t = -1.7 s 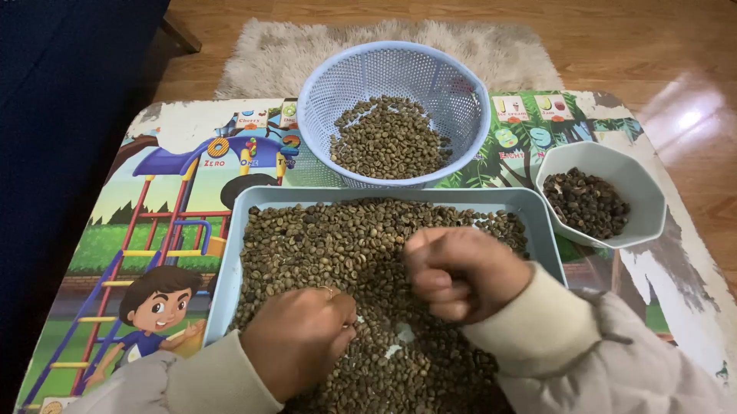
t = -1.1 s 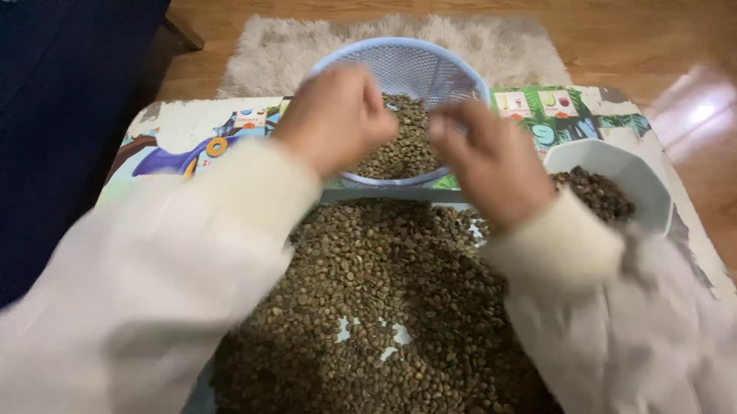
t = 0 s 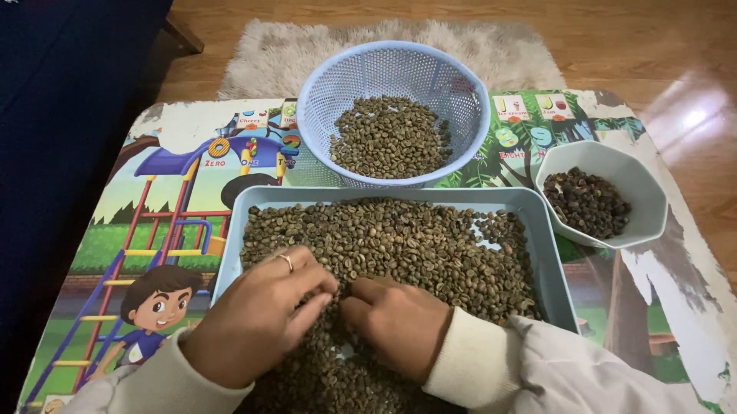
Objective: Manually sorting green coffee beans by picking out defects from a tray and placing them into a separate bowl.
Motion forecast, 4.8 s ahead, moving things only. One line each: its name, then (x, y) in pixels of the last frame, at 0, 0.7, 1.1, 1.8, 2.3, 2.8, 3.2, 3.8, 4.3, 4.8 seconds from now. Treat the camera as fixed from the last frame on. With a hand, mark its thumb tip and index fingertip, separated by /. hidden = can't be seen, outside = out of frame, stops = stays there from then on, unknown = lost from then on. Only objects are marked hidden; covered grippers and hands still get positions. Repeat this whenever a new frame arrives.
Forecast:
left hand: (323, 302)/(327, 295) (349, 308)/(343, 298) (322, 289)/(330, 281) (334, 325)/(329, 320) (342, 335)/(341, 324) (328, 368)/(324, 360) (321, 336)/(317, 331) (318, 385)/(314, 377) (304, 355)/(302, 363) (348, 365)/(352, 361)
right hand: (369, 324)/(355, 314) (398, 301)/(389, 296) (382, 319)/(385, 307) (364, 314)/(369, 308) (403, 359)/(389, 353) (398, 348)/(406, 350) (391, 349)/(384, 349) (382, 356)/(374, 345) (394, 328)/(389, 330) (385, 340)/(385, 326)

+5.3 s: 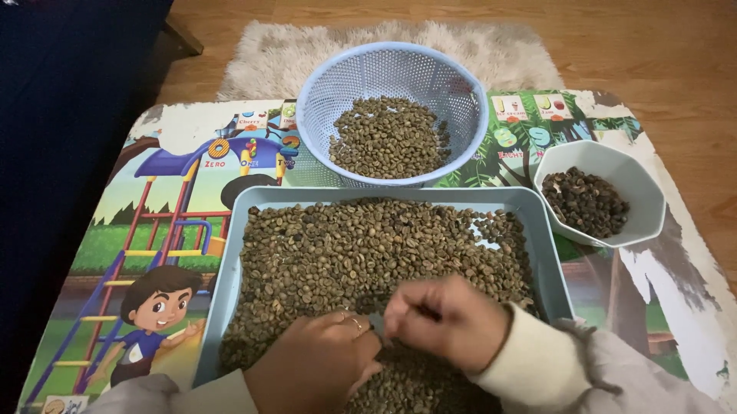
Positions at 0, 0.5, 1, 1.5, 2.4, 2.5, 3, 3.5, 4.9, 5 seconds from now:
small handful of green coffee beans: hidden hidden hidden hidden (305, 323) hidden hidden hidden (279, 312) (279, 311)
left hand: (372, 368)/(367, 346) (364, 368)/(359, 349) (348, 344)/(354, 352) (352, 346)/(359, 337) (305, 305)/(321, 309) (317, 313)/(325, 329) (297, 346)/(291, 348) (325, 348)/(313, 339) (305, 327)/(309, 327) (282, 302)/(283, 301)
right hand: (396, 329)/(389, 338) (396, 355)/(390, 349) (412, 339)/(406, 343) (405, 346)/(398, 344) (390, 353)/(382, 355) (387, 348)/(378, 350) (347, 347)/(338, 343) (371, 305)/(382, 315) (352, 350)/(340, 348) (344, 357)/(338, 357)

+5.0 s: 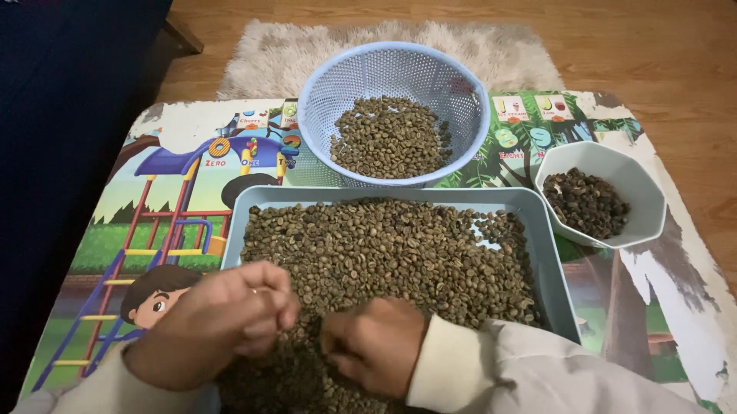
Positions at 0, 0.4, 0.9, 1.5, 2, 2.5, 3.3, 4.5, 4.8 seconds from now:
small handful of green coffee beans: (278, 311) (280, 306) (283, 299) (302, 328) (314, 326) (324, 324) (281, 304) hidden hidden
left hand: (281, 303)/(282, 301) (286, 390)/(298, 385) (303, 303)/(296, 292) (318, 330)/(313, 328) (326, 311)/(326, 326) (333, 328)/(331, 320) (312, 314)/(329, 316) (311, 307)/(316, 310) (246, 279)/(253, 278)
right hand: (343, 358)/(337, 358) (343, 406)/(337, 407) (348, 302)/(336, 288) (359, 313)/(356, 308) (386, 266)/(393, 268) (374, 317)/(367, 310) (368, 313)/(367, 305) (359, 315)/(355, 318) (351, 322)/(350, 324)

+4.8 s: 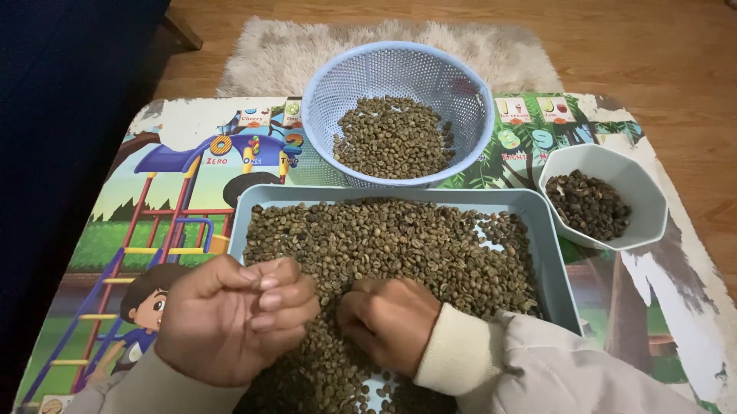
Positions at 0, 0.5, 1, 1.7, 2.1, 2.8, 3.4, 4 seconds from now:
small handful of green coffee beans: hidden hidden hidden hidden (279, 311) (286, 325) (293, 337) (282, 331)
left hand: (249, 282)/(256, 281) (284, 271)/(278, 294) (314, 326)/(315, 322) (323, 321)/(315, 327) (283, 291)/(304, 299) (322, 334)/(317, 336) (315, 336)/(319, 328) (313, 342)/(312, 344)
right hand: (354, 324)/(352, 326) (346, 341)/(348, 343) (351, 301)/(347, 312) (371, 276)/(373, 288) (354, 316)/(355, 324) (375, 294)/(371, 295) (331, 303)/(334, 304) (341, 346)/(347, 354)

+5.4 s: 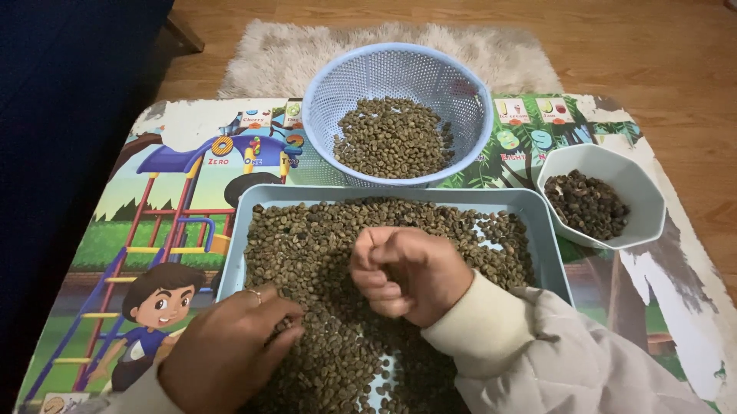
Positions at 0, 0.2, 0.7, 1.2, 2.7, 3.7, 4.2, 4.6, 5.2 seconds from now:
small handful of green coffee beans: (282, 327) (277, 326) (256, 333) hidden hidden (342, 344) (339, 333) (336, 324) (332, 312)
left hand: (293, 338)/(294, 322) (297, 329)/(290, 326) (287, 330)/(290, 328) (280, 336)/(277, 331) (410, 366)/(422, 303) (359, 349)/(356, 347) (382, 336)/(390, 339) (388, 336)/(399, 312) (350, 304)/(351, 306)
right hand: (381, 258)/(377, 259) (336, 299)/(332, 311) (348, 324)/(343, 317) (334, 339)/(343, 343) (442, 336)/(454, 294) (465, 351)/(464, 345) (451, 333)/(447, 324) (457, 326)/(451, 312) (423, 300)/(429, 295)

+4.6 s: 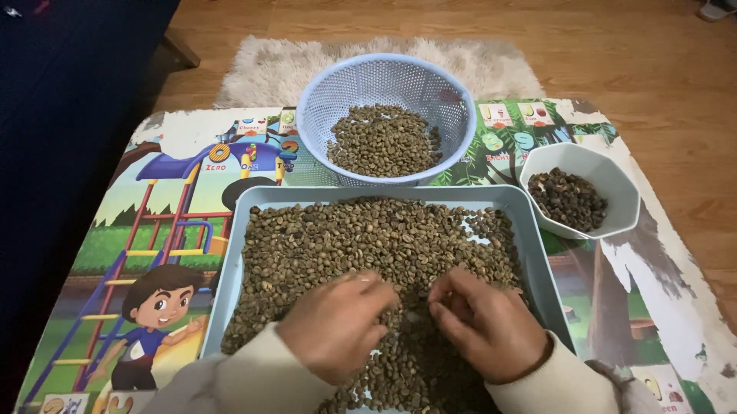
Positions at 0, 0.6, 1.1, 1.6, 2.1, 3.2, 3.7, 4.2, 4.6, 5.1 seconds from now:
small handful of green coffee beans: (326, 318) (322, 306) (329, 306) (336, 306) hidden hidden hidden hidden (332, 329) hidden
left hand: (376, 328)/(387, 306) (340, 298)/(340, 300) (352, 333)/(348, 329) (351, 311)/(353, 307) (352, 312)/(353, 308) (373, 283)/(370, 282) (367, 290)/(367, 292) (361, 323)/(355, 318) (346, 339)/(349, 337) (342, 319)/(346, 321)
right hand: (442, 317)/(435, 304) (408, 293)/(414, 288) (425, 246)/(421, 255) (403, 332)/(398, 321) (405, 300)/(398, 297) (418, 283)/(407, 281) (411, 307)/(403, 301) (405, 329)/(394, 324) (402, 328)/(393, 324) (396, 300)/(393, 303)

